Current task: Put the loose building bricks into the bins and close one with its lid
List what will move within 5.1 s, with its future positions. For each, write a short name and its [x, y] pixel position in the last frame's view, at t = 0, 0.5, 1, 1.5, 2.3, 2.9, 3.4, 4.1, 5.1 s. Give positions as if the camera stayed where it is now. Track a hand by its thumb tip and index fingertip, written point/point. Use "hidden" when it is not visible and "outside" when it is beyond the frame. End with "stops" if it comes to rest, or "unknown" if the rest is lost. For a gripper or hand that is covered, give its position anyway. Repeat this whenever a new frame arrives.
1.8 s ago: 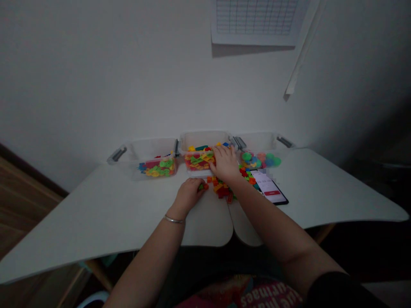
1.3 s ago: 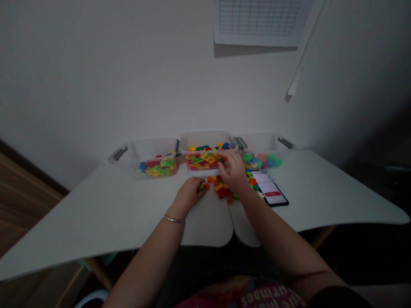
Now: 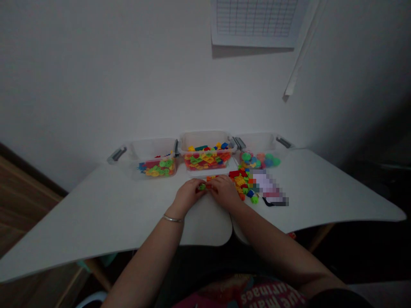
light green brick: [202, 187] [199, 184] [200, 185] [201, 184] [199, 180] [202, 184] [209, 183] [224, 145] hidden
flat orange brick: [209, 186] [228, 147] hidden hidden hidden hidden hidden hidden hidden
left hand: [203, 191]/[206, 184] [201, 188]/[200, 175] [201, 189]/[201, 177] [202, 188]/[201, 176] [201, 181]/[195, 173] [205, 188]/[202, 177] [202, 184]/[200, 177] [201, 184]/[201, 180] [203, 184]/[200, 174]
right hand: [210, 187]/[207, 185] [228, 150]/[224, 148] [217, 152]/[217, 150] [215, 159]/[217, 147] [207, 188]/[200, 177] [205, 188]/[203, 186] [209, 185]/[204, 180] [225, 146]/[222, 143] [217, 157]/[214, 145]

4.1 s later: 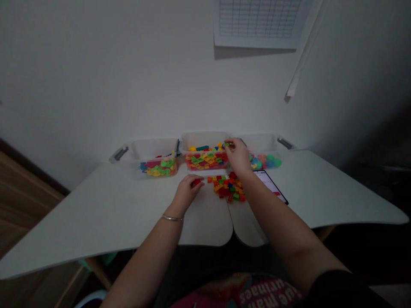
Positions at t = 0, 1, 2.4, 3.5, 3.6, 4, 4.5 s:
flat red brick: [196, 181] [200, 181] [205, 183] [221, 147] [220, 147] hidden hidden
left hand: [203, 183]/[203, 179] [205, 183]/[202, 174] [206, 183]/[202, 172] [209, 191]/[215, 181] [210, 191]/[215, 180] [213, 194]/[216, 182] [207, 187]/[213, 184]
right hand: [227, 146]/[224, 143] [219, 157]/[216, 145] [206, 187]/[204, 184] [222, 150]/[216, 144] [222, 150]/[216, 145] [214, 155]/[214, 150] [213, 173]/[208, 164]

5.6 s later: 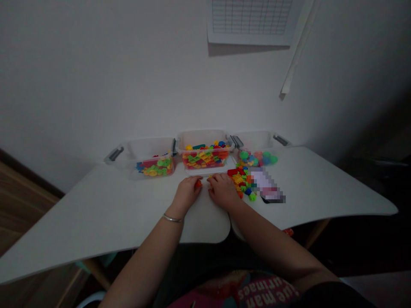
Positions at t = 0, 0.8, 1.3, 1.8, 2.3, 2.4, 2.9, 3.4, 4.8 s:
green brick: hidden hidden [212, 178] [224, 145] hidden hidden hidden hidden hidden
orange brick: hidden [207, 184] [205, 186] [205, 185] [204, 187] [204, 188] [205, 188] [205, 188] [227, 143]
left hand: [199, 186]/[202, 178] [199, 186]/[199, 182] [199, 187]/[199, 180] [202, 188]/[204, 184] [202, 190]/[204, 187] [202, 190]/[204, 187] [203, 190]/[203, 186] [198, 189]/[199, 185] [198, 188]/[198, 184]
right hand: [211, 188]/[207, 181] [210, 186]/[210, 183] [210, 178]/[208, 173] [223, 148]/[220, 143] [215, 152]/[215, 146] [214, 156]/[216, 146] [211, 168]/[208, 160] [205, 188]/[204, 188] [226, 144]/[221, 143]

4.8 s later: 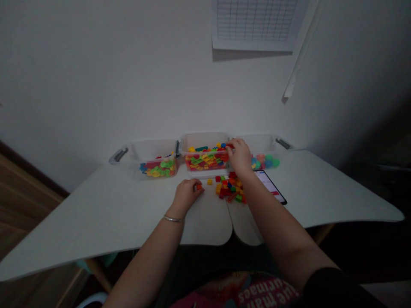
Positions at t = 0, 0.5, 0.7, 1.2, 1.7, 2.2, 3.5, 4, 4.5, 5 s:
left hand: [201, 189]/[201, 185] [202, 188]/[201, 185] [202, 187]/[200, 183] [203, 184]/[199, 173] [205, 184]/[199, 172] [204, 185]/[203, 175] [200, 189]/[203, 183] stops
right hand: [229, 146]/[225, 145] [219, 160]/[222, 149] [219, 161]/[222, 148] [220, 163]/[220, 149] [207, 188]/[202, 180] [205, 189]/[200, 183] [218, 157]/[219, 150] [220, 161]/[214, 155] [211, 186]/[206, 177] [210, 186]/[209, 186]

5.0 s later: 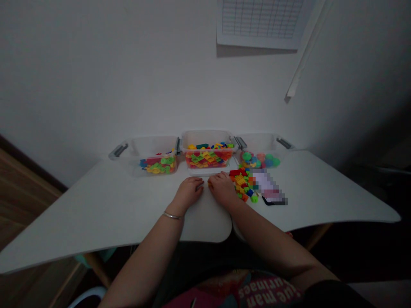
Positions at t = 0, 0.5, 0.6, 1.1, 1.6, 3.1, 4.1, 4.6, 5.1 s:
small yellow brick: [210, 181] [212, 178] [216, 172] [228, 144] hidden hidden hidden hidden hidden
yellow square brick: [218, 187] [218, 187] [218, 187] [218, 187] [218, 187] [218, 186] [225, 167] [225, 144] [218, 147]
right hand: [211, 184]/[209, 184] [211, 180]/[210, 178] [215, 173]/[213, 170] [229, 146]/[226, 142] [223, 151]/[225, 145] [218, 189]/[217, 183] [222, 170]/[224, 161] [223, 145]/[222, 139] [216, 149]/[219, 146]

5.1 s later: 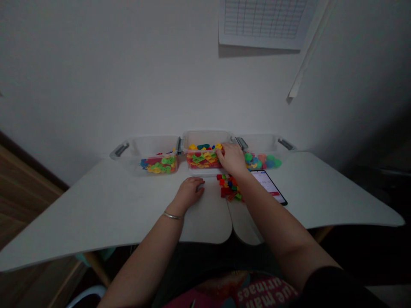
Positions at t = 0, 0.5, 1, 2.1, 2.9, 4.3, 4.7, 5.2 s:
red-orange brick: [222, 182] [222, 182] [222, 182] [216, 183] [208, 180] hidden hidden hidden
left hand: [202, 189]/[205, 183] [202, 189]/[205, 183] [202, 189]/[205, 182] [203, 187]/[207, 182] [207, 182]/[207, 178] [204, 189]/[210, 184] stops
right hand: [217, 149]/[220, 147] [221, 151]/[222, 141] [219, 180]/[219, 178] [217, 184]/[217, 181] [212, 183]/[209, 180] [219, 159]/[219, 147] [218, 174]/[217, 172] [214, 185]/[214, 182]

